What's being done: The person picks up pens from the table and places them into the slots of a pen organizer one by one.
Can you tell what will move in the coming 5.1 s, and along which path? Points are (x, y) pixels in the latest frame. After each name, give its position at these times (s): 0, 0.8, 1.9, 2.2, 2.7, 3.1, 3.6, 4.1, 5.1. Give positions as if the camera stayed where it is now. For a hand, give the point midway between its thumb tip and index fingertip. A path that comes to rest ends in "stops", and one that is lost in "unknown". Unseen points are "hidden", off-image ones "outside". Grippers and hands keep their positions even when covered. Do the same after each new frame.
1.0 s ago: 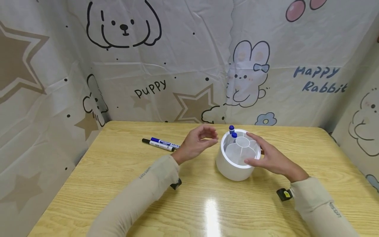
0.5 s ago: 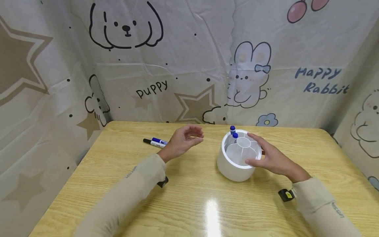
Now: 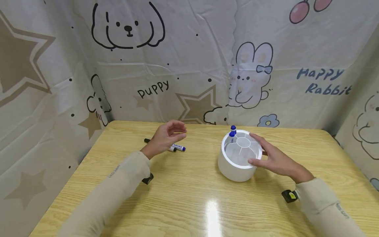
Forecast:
left hand: (185, 131) (174, 138) (172, 146) (171, 146) (170, 145) (170, 145) (170, 147) (169, 150) (170, 151)

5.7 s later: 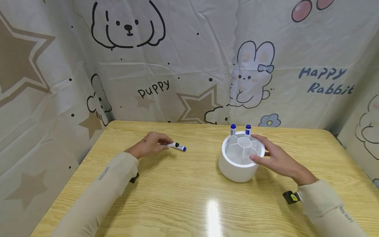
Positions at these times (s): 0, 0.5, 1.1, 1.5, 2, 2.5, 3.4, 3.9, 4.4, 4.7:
black-capped white marker: (168, 145) (171, 142) (172, 141) (177, 139) (183, 138) (188, 134) (200, 128) (207, 127) (211, 127) (213, 128)
left hand: (172, 145) (175, 141) (177, 139) (180, 135) (184, 132) (187, 126) (196, 120) (203, 119) (206, 119) (208, 120)

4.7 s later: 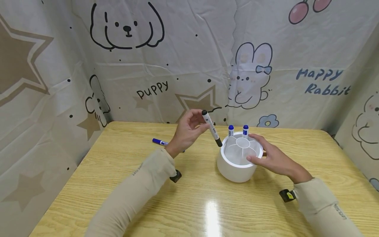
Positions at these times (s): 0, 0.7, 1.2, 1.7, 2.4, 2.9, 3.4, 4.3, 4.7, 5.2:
black-capped white marker: (212, 128) (215, 131) (215, 131) (217, 134) (220, 137) (223, 140) (225, 144) stops
left hand: (206, 120) (209, 124) (210, 124) (212, 128) (216, 132) (220, 135) (223, 139) (214, 137) (206, 136) (196, 139)

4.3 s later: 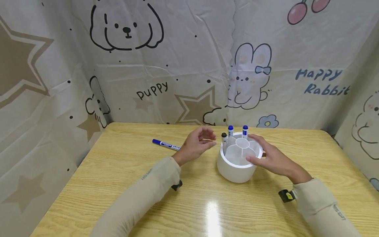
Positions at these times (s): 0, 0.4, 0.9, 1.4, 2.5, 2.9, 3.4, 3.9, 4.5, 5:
blue-capped white marker: (168, 145) (168, 145) (168, 145) (168, 145) (169, 146) (170, 146) (172, 146) (178, 144) (180, 143) (182, 143)
left hand: (213, 137) (206, 137) (196, 140) (187, 146) (183, 149) (184, 150) (185, 146) (188, 142) (189, 135) (189, 133)

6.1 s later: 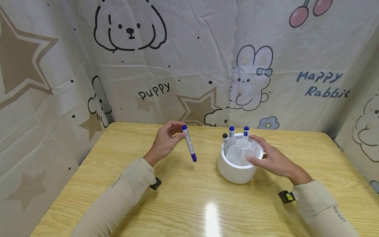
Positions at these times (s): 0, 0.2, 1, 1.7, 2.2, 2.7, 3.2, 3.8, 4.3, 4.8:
blue-capped white marker: (189, 144) (191, 143) (196, 143) (202, 142) (205, 141) (210, 141) (215, 143) (220, 147) (224, 151) (226, 153)
left hand: (185, 130) (186, 130) (188, 130) (192, 129) (195, 129) (199, 130) (204, 132) (209, 138) (214, 143) (218, 144)

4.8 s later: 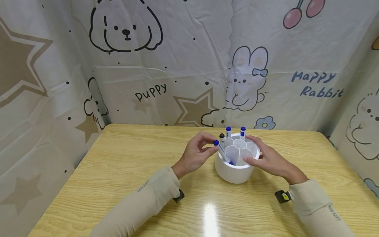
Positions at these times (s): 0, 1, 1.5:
left hand: (215, 144) (224, 148) (223, 146)

